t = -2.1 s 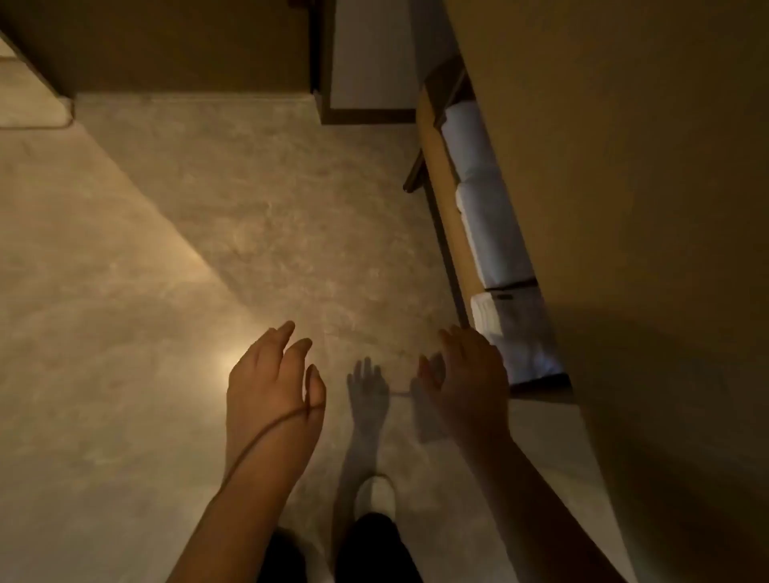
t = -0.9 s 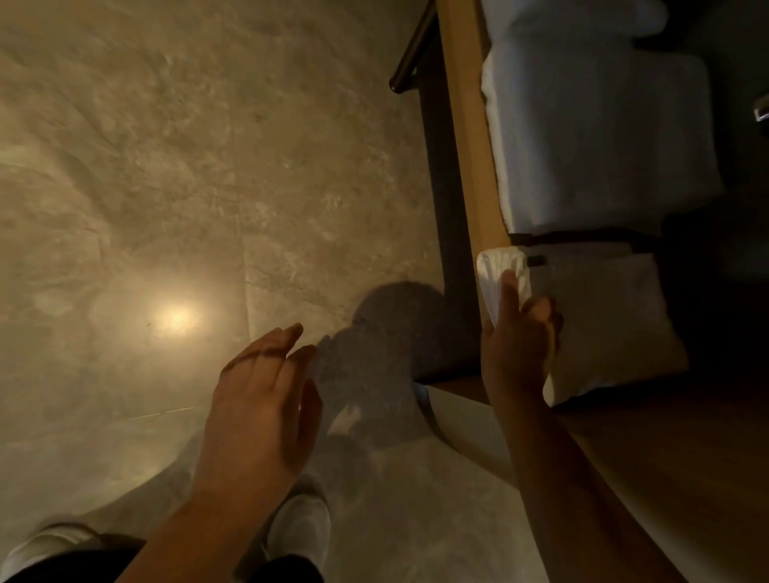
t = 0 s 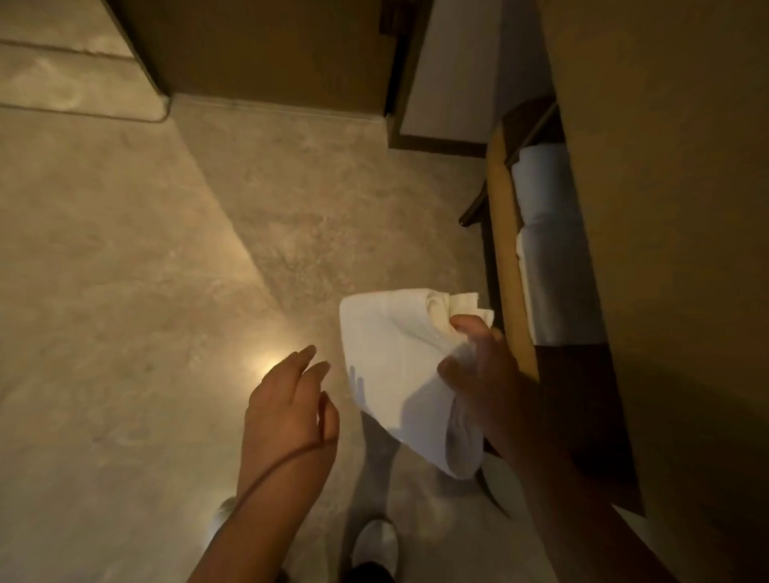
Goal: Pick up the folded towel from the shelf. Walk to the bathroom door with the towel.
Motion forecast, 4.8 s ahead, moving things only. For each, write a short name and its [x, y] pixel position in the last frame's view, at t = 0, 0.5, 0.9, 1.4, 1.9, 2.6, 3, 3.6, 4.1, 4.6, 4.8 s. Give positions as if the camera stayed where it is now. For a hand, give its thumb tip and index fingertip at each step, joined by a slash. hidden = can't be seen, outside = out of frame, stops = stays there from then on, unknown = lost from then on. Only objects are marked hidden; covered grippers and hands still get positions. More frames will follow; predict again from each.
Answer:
left hand: [325, 393]/[323, 372] [222, 429]/[220, 363] unknown
right hand: [416, 344]/[442, 317] [528, 310]/[542, 188] unknown

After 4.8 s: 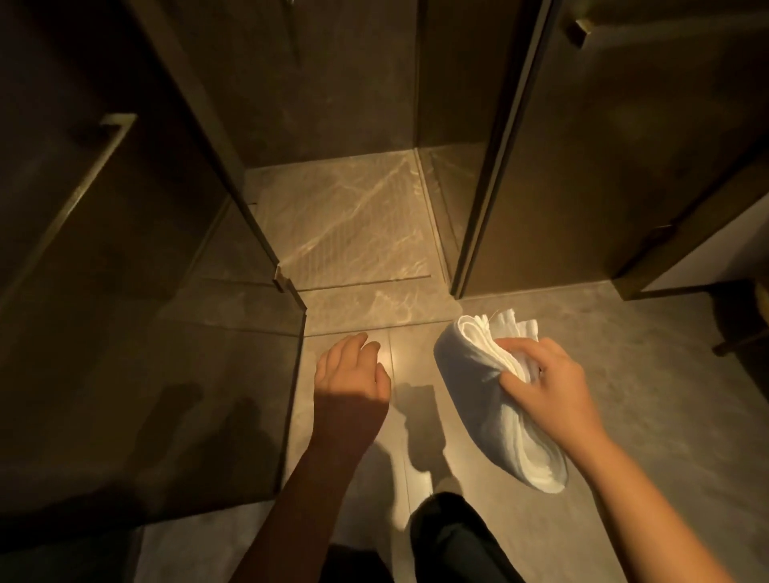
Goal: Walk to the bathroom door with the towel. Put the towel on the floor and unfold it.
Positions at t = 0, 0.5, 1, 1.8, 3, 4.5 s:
white towel: [500, 399] [431, 362] [417, 335] [398, 363] [394, 362] [434, 369]
left hand: [371, 367]/[373, 354] [373, 340]/[371, 330] [369, 335]/[368, 328] [380, 365]/[379, 359] [415, 362]/[417, 351] [410, 385]/[408, 376]
right hand: [496, 371]/[488, 344] [435, 351]/[432, 333] [411, 328]/[407, 318] [408, 368]/[409, 353] [441, 360]/[442, 352] [473, 388]/[484, 378]

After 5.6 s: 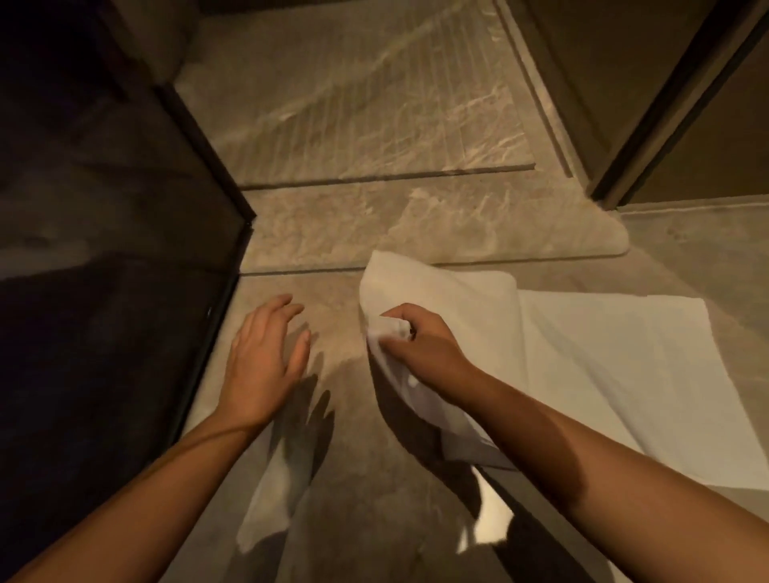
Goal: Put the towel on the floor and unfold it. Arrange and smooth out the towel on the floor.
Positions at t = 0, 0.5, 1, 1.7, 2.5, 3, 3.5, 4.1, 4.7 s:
white towel: [529, 373] [480, 377] [492, 377] [489, 378] [486, 374] [493, 401] [490, 454] [480, 452] [483, 386]
left hand: [309, 330]/[299, 310] [357, 381]/[351, 373] [402, 429]/[389, 390] [362, 468]/[363, 418] [374, 402]/[372, 399] [378, 380]/[381, 391] [375, 414]/[372, 401] [293, 394]/[265, 363] [344, 331]/[307, 321]
right hand: [381, 337]/[373, 324] [473, 356]/[465, 337] [523, 418]/[526, 369] [522, 427]/[517, 381] [469, 444]/[467, 388] [504, 433]/[519, 446] [483, 438]/[470, 410] [416, 378]/[416, 343] [432, 295]/[431, 285]

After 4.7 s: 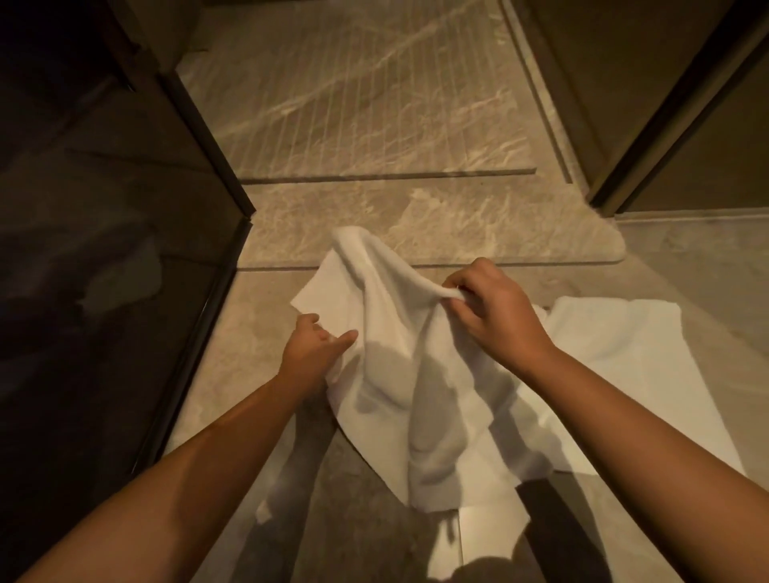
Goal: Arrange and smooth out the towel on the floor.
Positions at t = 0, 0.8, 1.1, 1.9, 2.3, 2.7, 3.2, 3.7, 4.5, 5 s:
white towel: [493, 391] [476, 413] [456, 428] [442, 418] [431, 417] [431, 385] [437, 399] [436, 403] [420, 402] [436, 417]
left hand: [355, 329]/[317, 317] [267, 434]/[251, 437] [243, 456]/[217, 460] [255, 349]/[249, 344] [251, 353]/[239, 352] [228, 335]/[214, 342] [258, 339]/[249, 327] [340, 316]/[335, 313] [380, 327]/[379, 325] [437, 358]/[436, 348]
right hand: [447, 298]/[447, 288] [425, 362]/[418, 352] [386, 389]/[387, 384] [357, 335]/[363, 322] [354, 338]/[353, 335] [383, 267]/[383, 262] [385, 329]/[383, 316] [391, 342]/[399, 320] [504, 403]/[506, 373] [542, 402]/[537, 382]

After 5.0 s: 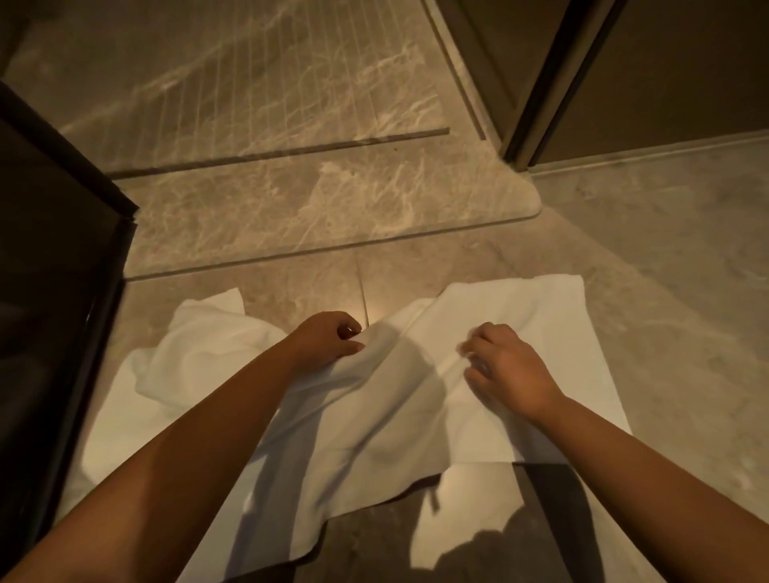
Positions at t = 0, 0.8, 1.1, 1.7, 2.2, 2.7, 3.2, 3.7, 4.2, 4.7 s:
white towel: [367, 406] [331, 393] [335, 400] [322, 395] [321, 399] [319, 397] [330, 397] [352, 382] [357, 380] [377, 412]
left hand: [361, 344]/[361, 333] [314, 256]/[314, 255] [354, 324]/[344, 329] [404, 378]/[396, 351] [398, 358]/[398, 352] [395, 358]/[396, 352] [388, 316]/[387, 311] [403, 346]/[412, 331] [482, 364]/[472, 332] [493, 388]/[477, 379]
right hand: [470, 371]/[464, 351] [526, 371]/[522, 371] [515, 352]/[503, 338] [480, 335]/[470, 322] [524, 316]/[552, 303] [537, 310]/[548, 302] [595, 267]/[593, 244] [661, 350]/[659, 307] [605, 423]/[606, 392] [609, 349]/[600, 352]

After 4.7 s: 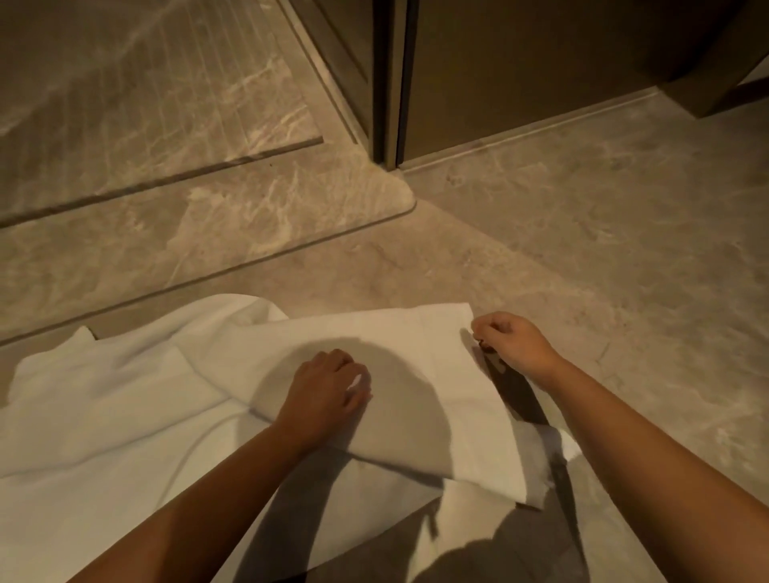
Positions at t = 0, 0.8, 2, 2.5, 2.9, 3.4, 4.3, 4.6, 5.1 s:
white towel: [258, 439] [265, 430] [262, 412] [267, 416] [275, 419] [259, 427] [244, 446] [242, 454] [276, 434]
left hand: [370, 387]/[364, 380] [352, 393]/[345, 375] [313, 362]/[306, 350] [248, 454]/[229, 411] [226, 508]/[220, 450] [1, 479]/outside outside outside [124, 465]/[94, 412]
right hand: [474, 324]/[469, 329] [429, 286]/[438, 295] [435, 259]/[436, 230] [364, 366]/[371, 319] [376, 343]/[370, 315] [203, 376]/[186, 343] [193, 412]/[177, 360] [195, 409]/[175, 358] [279, 428]/[247, 355]

